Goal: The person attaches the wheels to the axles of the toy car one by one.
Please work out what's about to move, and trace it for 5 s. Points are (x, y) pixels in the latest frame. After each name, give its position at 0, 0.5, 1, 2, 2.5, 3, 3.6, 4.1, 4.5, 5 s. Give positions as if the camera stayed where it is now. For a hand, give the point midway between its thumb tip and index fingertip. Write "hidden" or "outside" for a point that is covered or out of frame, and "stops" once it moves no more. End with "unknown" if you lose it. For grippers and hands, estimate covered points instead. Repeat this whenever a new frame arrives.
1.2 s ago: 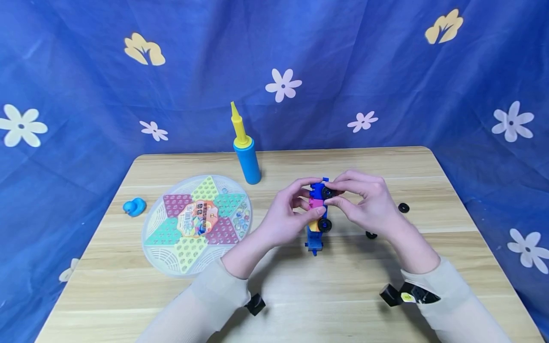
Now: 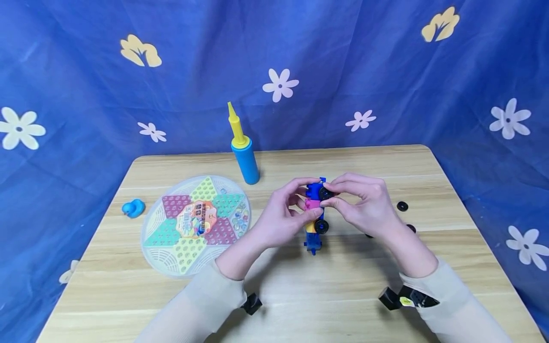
yellow, pink and dark blue block car: (315, 206) (314, 206) (313, 207) (313, 208) (310, 207) (311, 207) (310, 207) (311, 201) (314, 200) (318, 185)
black toy wheel: (326, 194) (324, 193) (325, 197) (326, 200) (324, 204) (325, 212) (328, 215) hidden hidden hidden
left hand: (307, 196) (306, 197) (306, 199) (306, 201) (302, 199) (302, 207) (301, 207) (294, 201) (293, 202) (294, 186)
right hand: (311, 197) (308, 198) (309, 201) (310, 204) (312, 199) (306, 205) (299, 208) (307, 204) (312, 201) (316, 186)

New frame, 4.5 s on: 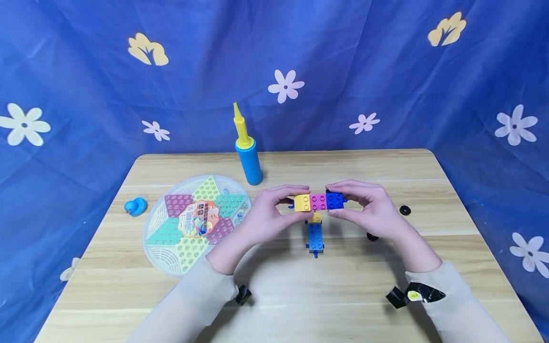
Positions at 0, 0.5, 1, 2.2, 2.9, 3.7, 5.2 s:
yellow, pink and dark blue block car: (318, 202) (322, 187) (326, 173) (326, 168) stops
left hand: (297, 203) (298, 187) (301, 174) (303, 166) (301, 164) (294, 167) (301, 229)
right hand: (317, 203) (320, 188) (322, 174) (323, 166) (325, 163) (331, 167) (355, 229)

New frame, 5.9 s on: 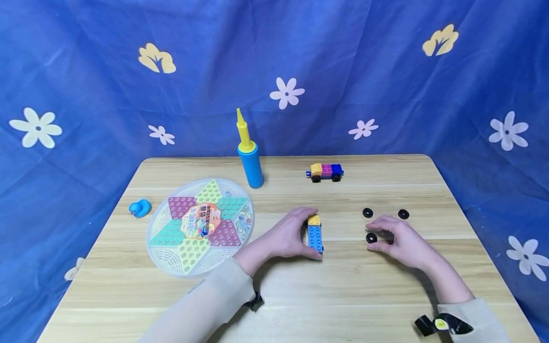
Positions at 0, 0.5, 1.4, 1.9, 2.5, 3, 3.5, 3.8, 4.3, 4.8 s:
light blue and yellow block car: (315, 234) (314, 235) (311, 228) (310, 221) (311, 218) (312, 218) (312, 219) (313, 220) (314, 221) (316, 225)
black toy wheel: (371, 238) (371, 237) (369, 231) (365, 228) (359, 227) (354, 225) (351, 222) (349, 222) (347, 224) (344, 226)
left hand: (306, 233) (305, 234) (301, 228) (300, 220) (300, 220) (301, 220) (302, 220) (303, 220) (305, 220) (305, 225)
right hand: (354, 239) (354, 238) (353, 233) (348, 231) (342, 230) (338, 229) (333, 225) (332, 225) (331, 227) (327, 230)

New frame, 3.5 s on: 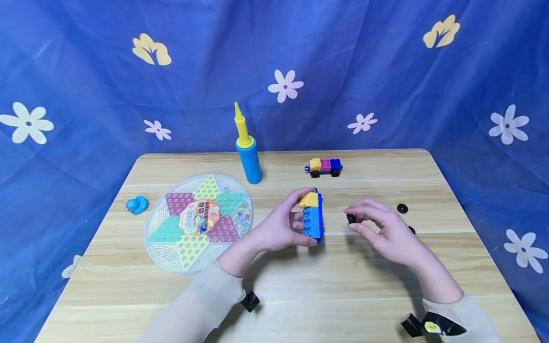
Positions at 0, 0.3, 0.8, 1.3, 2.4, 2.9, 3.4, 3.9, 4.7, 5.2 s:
black toy wheel: (351, 218) (349, 218) (348, 220) (344, 222) (332, 229) (331, 230) (330, 228) (333, 233) stops
right hand: (333, 221) (332, 221) (331, 222) (327, 226) (318, 233) (318, 233) (314, 231) (321, 235) (320, 238) (323, 232)

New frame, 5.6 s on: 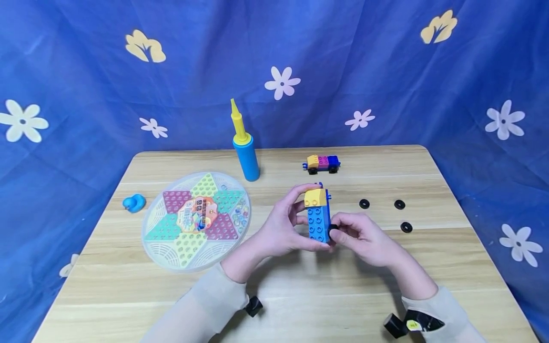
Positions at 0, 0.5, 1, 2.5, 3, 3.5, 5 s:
light blue and yellow block car: (318, 215) (322, 213) (322, 211) (305, 208) (304, 208) (305, 209) (310, 213)
black toy wheel: (334, 231) (334, 230) (331, 230) (312, 227) (311, 227) (312, 229) (315, 232)
black toy wheel: (365, 204) (365, 204) (365, 204) (365, 204) (365, 204) (365, 204) (343, 192)
left hand: (309, 216) (309, 213) (309, 201) (294, 196) (294, 197) (295, 198) (299, 201)
right hand: (316, 236) (320, 236) (315, 236) (347, 214) (369, 197) (360, 199) (326, 195)

